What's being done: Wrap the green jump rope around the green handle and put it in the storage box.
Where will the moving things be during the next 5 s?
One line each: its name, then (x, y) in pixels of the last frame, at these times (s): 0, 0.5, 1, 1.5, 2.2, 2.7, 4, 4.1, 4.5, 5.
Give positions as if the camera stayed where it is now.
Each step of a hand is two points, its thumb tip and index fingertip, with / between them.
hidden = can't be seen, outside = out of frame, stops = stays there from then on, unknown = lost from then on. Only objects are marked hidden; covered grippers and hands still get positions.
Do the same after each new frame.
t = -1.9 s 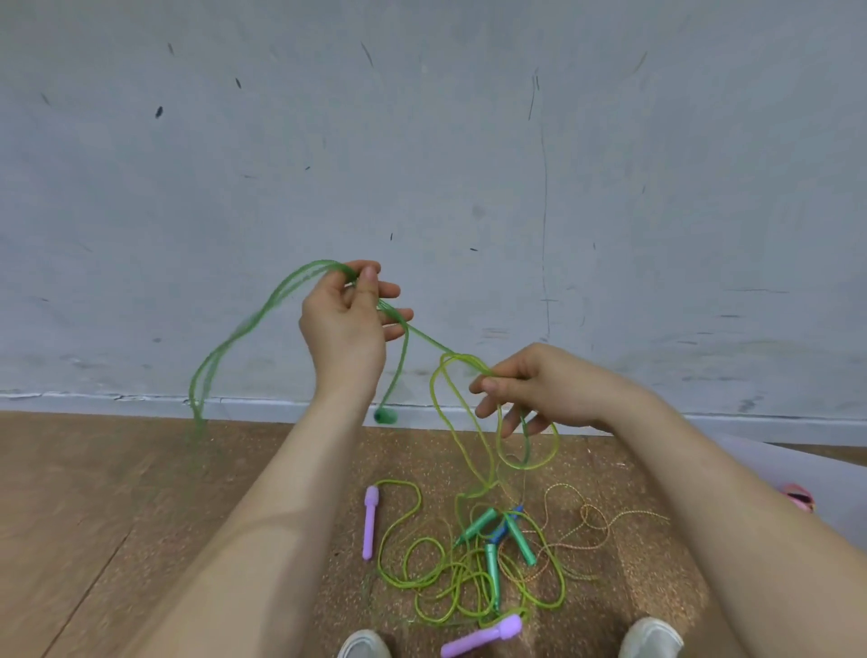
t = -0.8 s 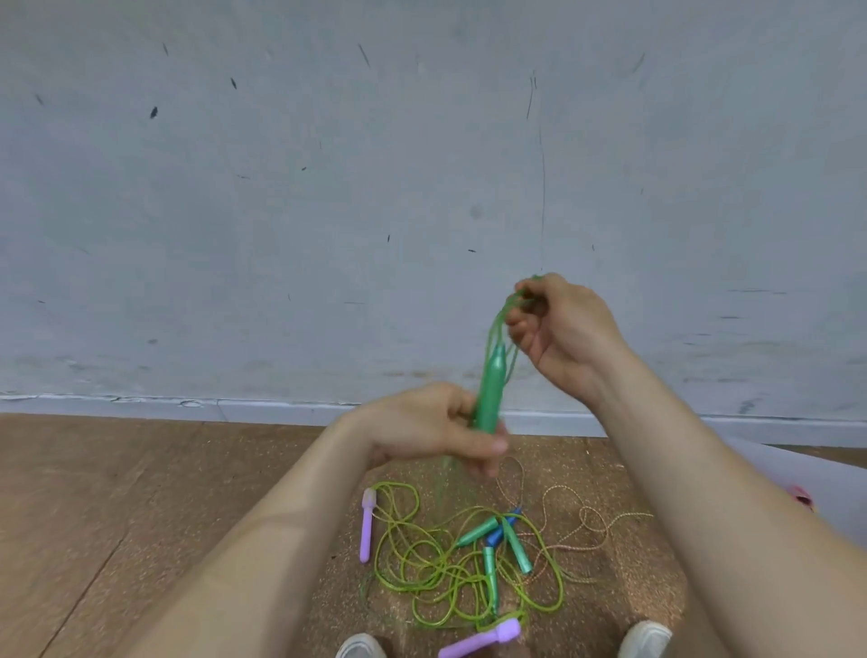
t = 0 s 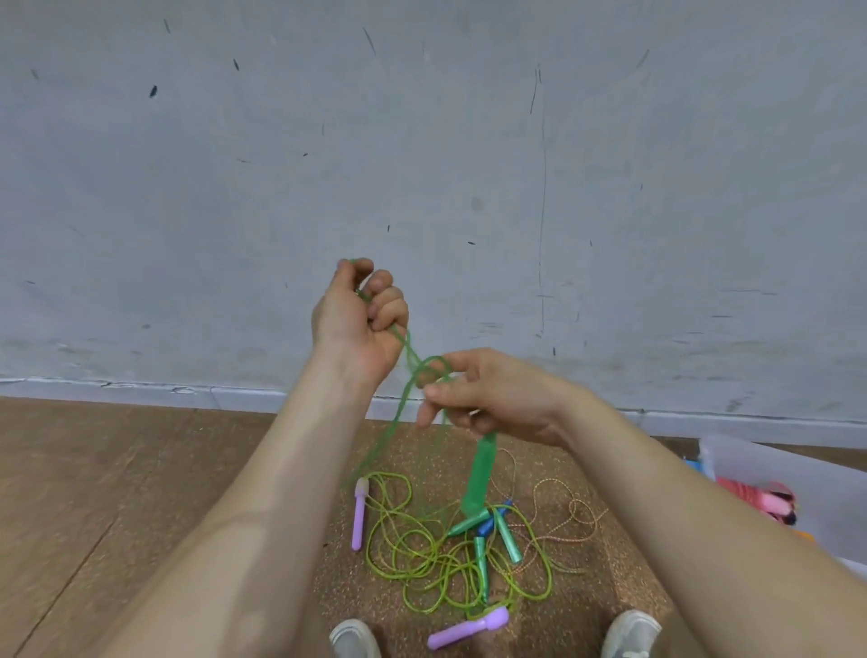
green jump rope with green handles: (454, 414) (517, 395) (524, 390) (477, 408) (470, 386) (466, 416) (498, 375) (488, 361) (496, 353) (505, 371)
left hand: (358, 261)/(370, 270) (339, 303)/(340, 333) (486, 356)/(490, 380) (351, 288)/(369, 320) (483, 343)/(481, 374) (390, 263)/(411, 276) (509, 401)/(506, 374) (498, 382)/(498, 364) (515, 400)/(484, 328) (467, 333)/(494, 338)
right hand: (420, 395)/(420, 393) (499, 330)/(504, 332) (527, 299)/(525, 302) (469, 351)/(465, 345) (471, 324)/(477, 319) (441, 382)/(418, 388) (502, 324)/(489, 326) (497, 323)/(487, 330) (483, 355)/(466, 373) (503, 383)/(483, 392)

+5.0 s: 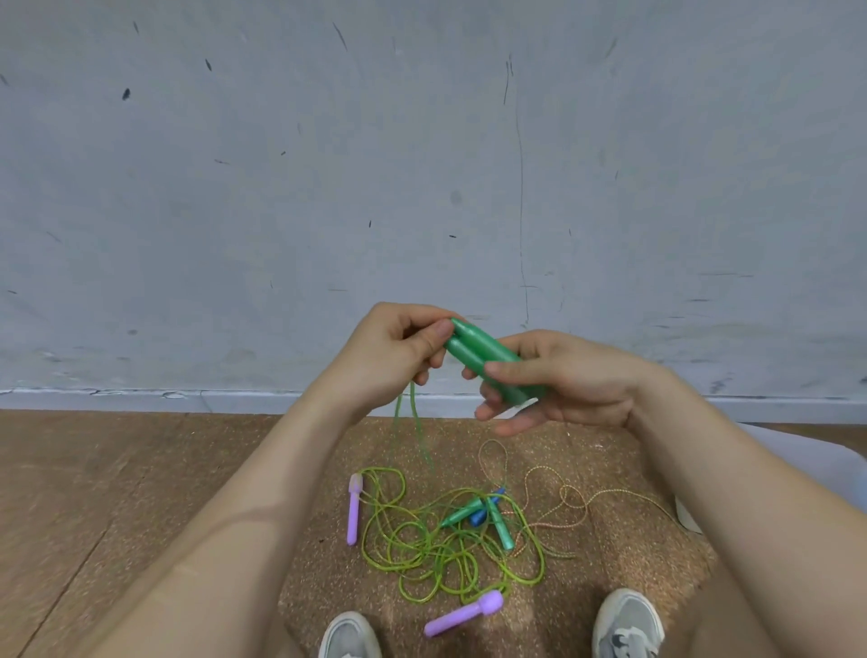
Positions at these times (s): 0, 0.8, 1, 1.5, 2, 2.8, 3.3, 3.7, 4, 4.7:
green jump rope with green handles: (482, 358) (496, 310) (485, 346) (482, 364) (495, 392) (509, 336) (489, 401) (477, 406) (516, 309) (486, 428)
left hand: (444, 323)/(471, 326) (463, 374)/(473, 361) (462, 391)/(473, 386) (485, 388)/(489, 393) (504, 393)/(461, 388) (492, 390)/(491, 378) (481, 384)/(479, 381) (481, 378)/(471, 395) (484, 353)/(489, 383) (491, 404)/(480, 403)
right hand: (479, 369)/(462, 380) (479, 345)/(491, 341) (497, 384)/(492, 375) (473, 401)/(492, 383) (472, 413)/(502, 413) (509, 357)/(531, 367) (493, 419)/(514, 415) (467, 422)/(507, 432) (513, 320)/(520, 347) (504, 452)/(524, 448)

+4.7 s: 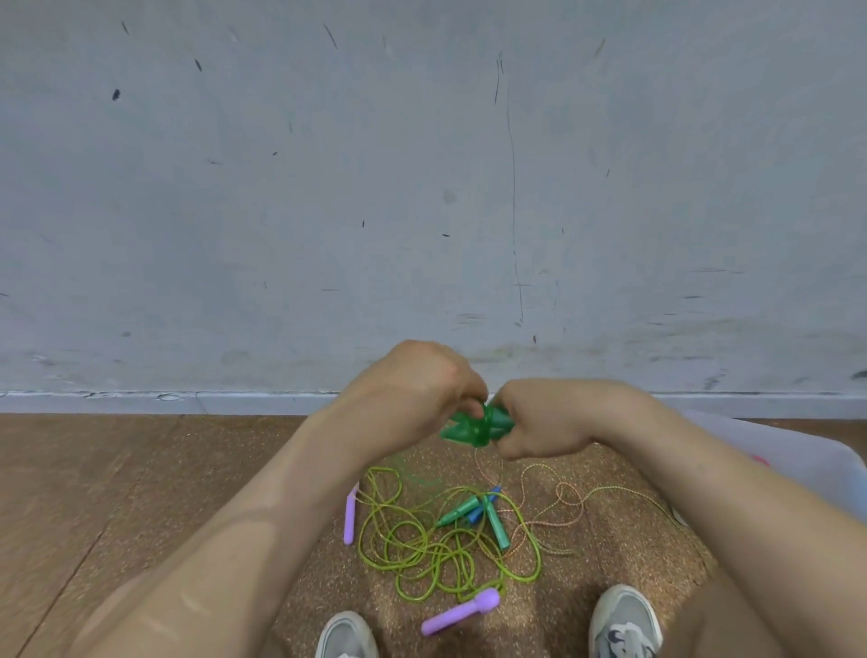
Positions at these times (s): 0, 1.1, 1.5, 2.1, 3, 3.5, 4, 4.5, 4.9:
green jump rope with green handles: (478, 426) (503, 387) (455, 419) (494, 304) (465, 396) (487, 321) (466, 381) (453, 339) (474, 330)
left hand: (482, 402)/(472, 401) (468, 422)/(473, 410) (469, 386)/(472, 388) (495, 365)/(499, 375) (472, 349)/(466, 370) (494, 371)/(494, 366) (465, 342)/(458, 351) (448, 343)/(461, 342) (481, 356)/(475, 340)
right hand: (496, 449)/(516, 446) (498, 421)/(510, 405) (445, 453)/(494, 434) (533, 285)/(522, 307) (450, 327)/(484, 360) (501, 292)/(518, 305) (457, 329)/(462, 337) (479, 304)/(463, 308) (476, 327)/(482, 311)

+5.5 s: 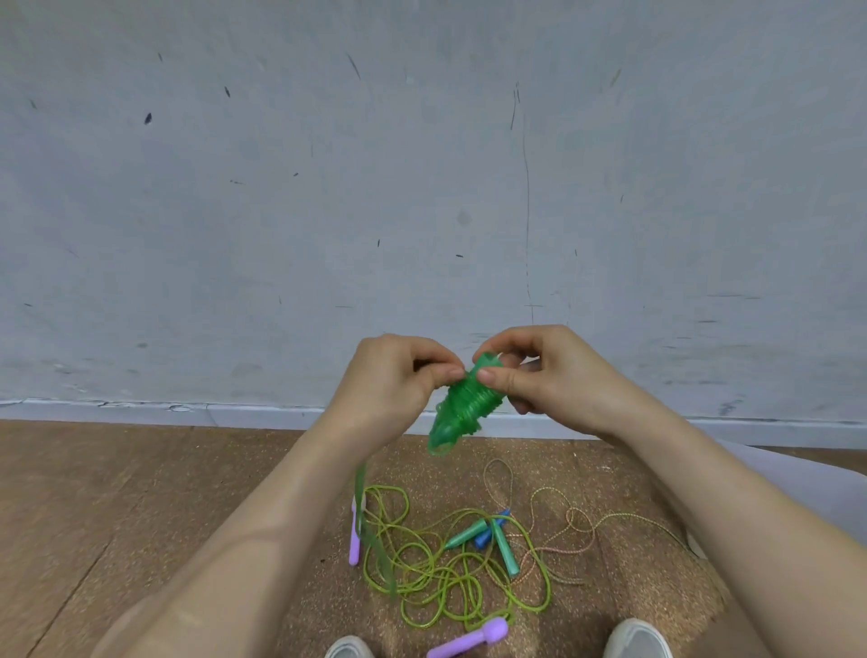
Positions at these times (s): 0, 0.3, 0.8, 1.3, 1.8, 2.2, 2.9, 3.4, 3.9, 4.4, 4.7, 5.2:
green jump rope with green handles: (467, 402) (468, 411) (499, 348) (468, 406) (467, 386) (506, 340) (493, 377) (481, 374) (478, 403) (495, 404) (492, 417) (507, 387)
left hand: (459, 365)/(468, 371) (461, 365)/(463, 380) (496, 370)/(484, 366) (462, 359)/(459, 368) (461, 351)/(474, 361) (490, 382)/(471, 395) (459, 376)/(459, 371) (451, 382)/(444, 387) (474, 401)/(465, 399) (477, 369)/(471, 374) (467, 390)/(474, 391) (475, 358)/(482, 339)
right hand: (476, 369)/(473, 364) (481, 371)/(468, 374) (503, 331)/(523, 324) (470, 360)/(460, 356) (486, 342)/(465, 353) (531, 313)/(535, 307) (509, 337)/(499, 333) (509, 340)/(491, 333) (448, 439)/(471, 405) (472, 413)/(496, 416) (476, 436)/(490, 434) (500, 388)/(482, 394)

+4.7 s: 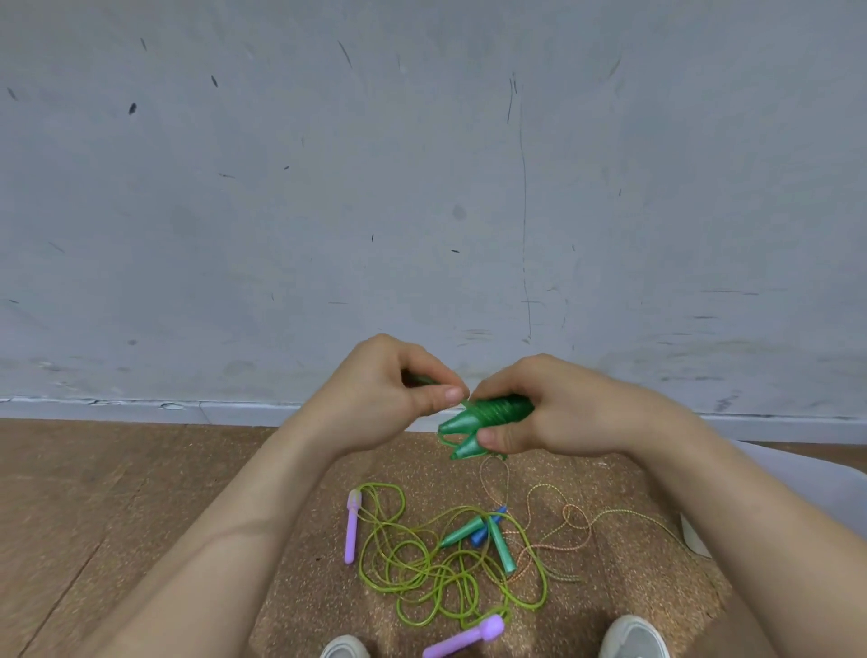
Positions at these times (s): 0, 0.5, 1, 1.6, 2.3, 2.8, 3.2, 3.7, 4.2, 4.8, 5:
green jump rope with green handles: (488, 418) (503, 388) (511, 376) (493, 375) (470, 403) (479, 374) (477, 378) (517, 476) (503, 438) (493, 415) (511, 425)
left hand: (462, 391)/(469, 391) (470, 358)/(477, 339) (492, 348)/(488, 308) (469, 358)/(473, 330) (435, 391)/(421, 378) (442, 360)/(450, 330) (421, 374)/(432, 364) (466, 460)/(456, 459) (444, 405)/(457, 408) (423, 351)/(432, 349) (421, 338)/(433, 340)
right hand: (471, 437)/(485, 435) (496, 390)/(478, 395) (507, 360)/(461, 369) (479, 350)/(441, 372) (457, 390)/(430, 408) (455, 372)/(460, 386) (453, 372)/(464, 378) (477, 459)/(473, 469) (483, 440)/(458, 411) (460, 392)/(452, 400) (470, 395)/(430, 417)

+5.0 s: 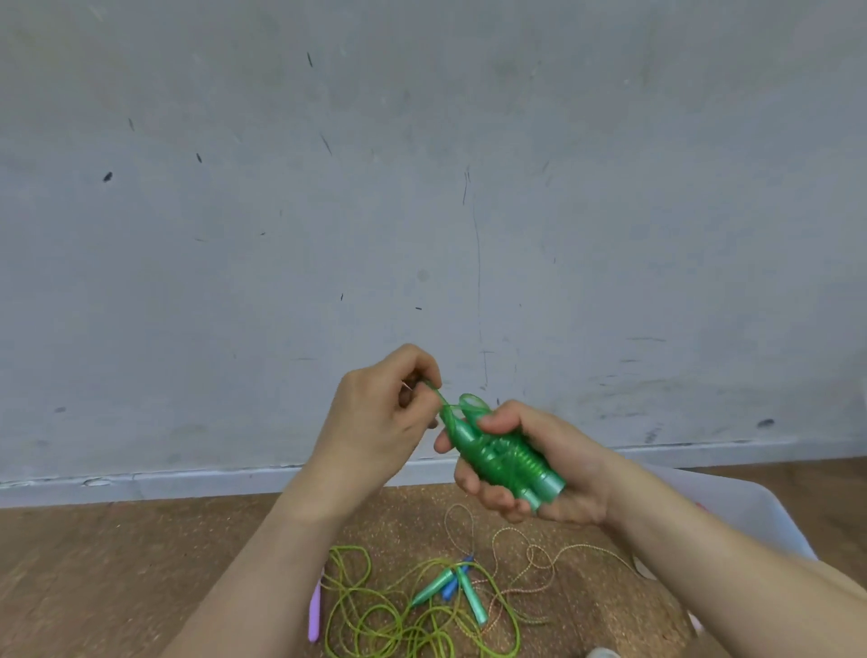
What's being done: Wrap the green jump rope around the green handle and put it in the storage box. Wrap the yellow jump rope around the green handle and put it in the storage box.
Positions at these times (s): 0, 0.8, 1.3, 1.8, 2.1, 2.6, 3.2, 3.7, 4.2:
green jump rope with green handles: (503, 454) (731, 409) (725, 505) (681, 524) (680, 527) (673, 526) stops
yellow jump rope with green handles: (439, 605) (439, 605) (439, 605) (439, 605) (439, 605) (439, 605) (439, 605) (488, 601) (478, 429)
left hand: (420, 385)/(433, 386) (692, 400)/(687, 381) (700, 495)/(709, 486) (663, 525)/(669, 507) (659, 521)/(662, 515) (549, 562)/(567, 558) (473, 603)/(451, 574) (495, 576)/(484, 577) (467, 386)/(461, 383)
right hand: (470, 431)/(435, 453) (760, 440)/(736, 393) (750, 510)/(745, 499) (695, 534)/(691, 520) (699, 530)/(684, 519) (615, 545)/(600, 530) (563, 628)/(562, 635) (566, 580)/(549, 569) (494, 426)/(532, 428)

